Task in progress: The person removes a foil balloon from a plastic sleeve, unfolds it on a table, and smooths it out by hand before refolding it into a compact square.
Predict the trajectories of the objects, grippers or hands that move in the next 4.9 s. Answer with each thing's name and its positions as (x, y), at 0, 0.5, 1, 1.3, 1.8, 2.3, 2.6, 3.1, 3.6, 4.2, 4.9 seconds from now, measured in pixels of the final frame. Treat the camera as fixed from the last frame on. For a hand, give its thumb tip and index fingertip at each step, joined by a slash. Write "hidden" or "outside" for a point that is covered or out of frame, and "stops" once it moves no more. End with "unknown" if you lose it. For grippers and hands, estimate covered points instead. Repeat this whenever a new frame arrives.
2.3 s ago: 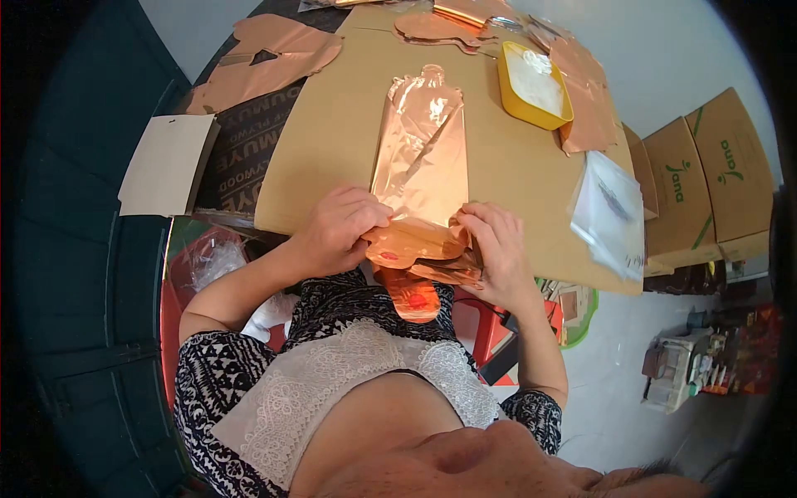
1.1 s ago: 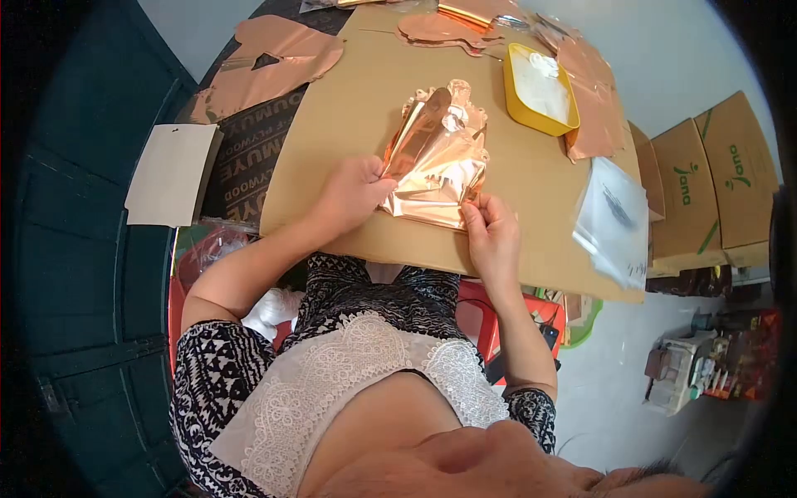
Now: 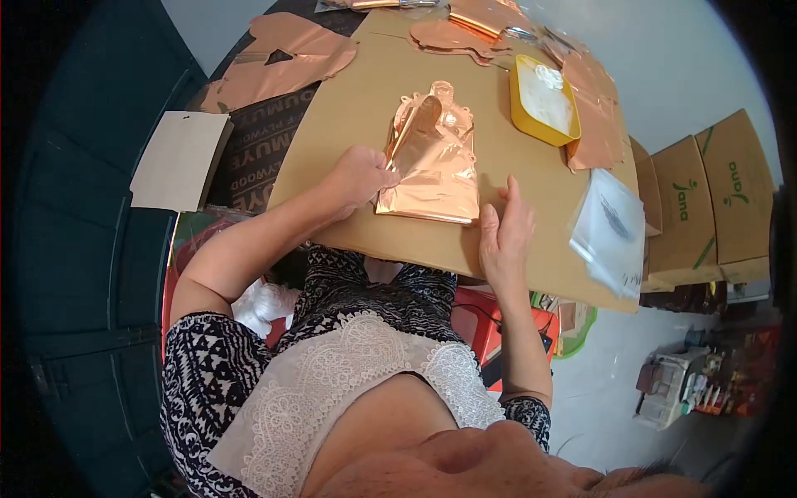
rose gold foil balloon: (431, 162) (425, 157) (424, 156) (424, 157) (428, 150) (427, 159) (426, 198) (433, 243) (426, 246) stops
left hand: (399, 179)/(390, 187) (398, 168)/(397, 176) (397, 167)/(393, 177) (386, 159)/(373, 144) (420, 215)/(417, 157) (416, 211)/(416, 157) (407, 254)/(413, 197) (371, 256)/(365, 243) (382, 259)/(370, 257) (378, 265)/(372, 258) (376, 264)/(369, 261)
right hand: (485, 210)/(514, 178) (428, 235)/(436, 169) (424, 238)/(431, 177) (421, 239)/(422, 182) (421, 237)/(430, 177) (515, 210)/(495, 222) (471, 271)/(439, 286) (453, 270)/(436, 265) (445, 277)/(433, 270) (439, 283)/(429, 280) (435, 285)/(426, 280)

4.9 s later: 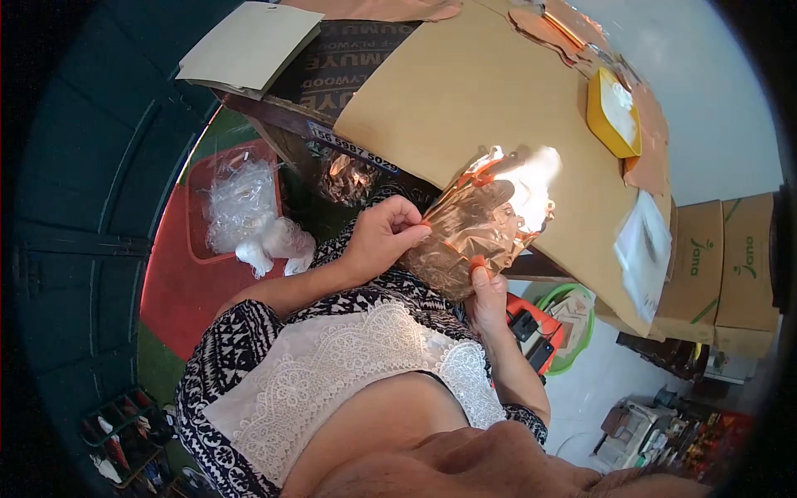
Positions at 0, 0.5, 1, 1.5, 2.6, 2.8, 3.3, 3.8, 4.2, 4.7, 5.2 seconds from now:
rose gold foil balloon: (477, 227) (475, 225) (474, 227) (471, 228) (460, 227) (461, 227) (457, 228) (456, 228) (439, 266) (442, 266) (456, 255)
left hand: (423, 230)/(417, 225) (421, 224)/(420, 224) (422, 222)/(424, 213) (423, 214)/(426, 210) (426, 208)/(427, 214) (424, 209)/(425, 215) (422, 209)/(422, 213) (422, 209)/(440, 202) (412, 209)/(434, 210) (437, 193)/(427, 215) (441, 192)/(432, 206)
right hand: (478, 268)/(467, 262) (476, 270)/(465, 262) (474, 266)/(463, 266) (476, 262)/(461, 263) (487, 249)/(471, 248) (489, 247)/(474, 249) (480, 245)/(474, 257) (483, 245)/(472, 245) (486, 258)/(476, 257) (494, 261)/(481, 266) (524, 249)/(510, 223)

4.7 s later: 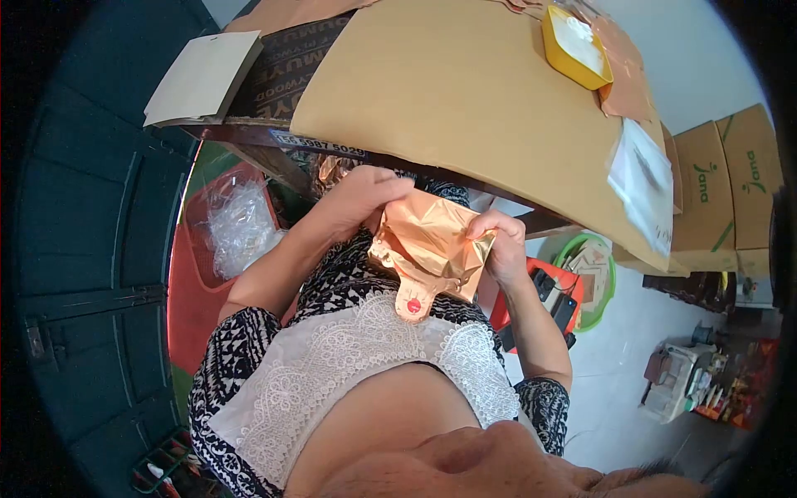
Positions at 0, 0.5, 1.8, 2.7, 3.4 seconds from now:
rose gold foil balloon: (430, 245) (439, 232) (454, 172) (445, 146) (441, 160)
left hand: (406, 177)/(403, 200) (408, 174)/(403, 190) (422, 164)/(431, 156) (422, 150)/(434, 141) (415, 160)/(422, 158)
right hand: (483, 229)/(470, 237) (508, 210)/(488, 187) (539, 174)/(538, 157) (461, 174)/(469, 164) (452, 202)/(450, 179)

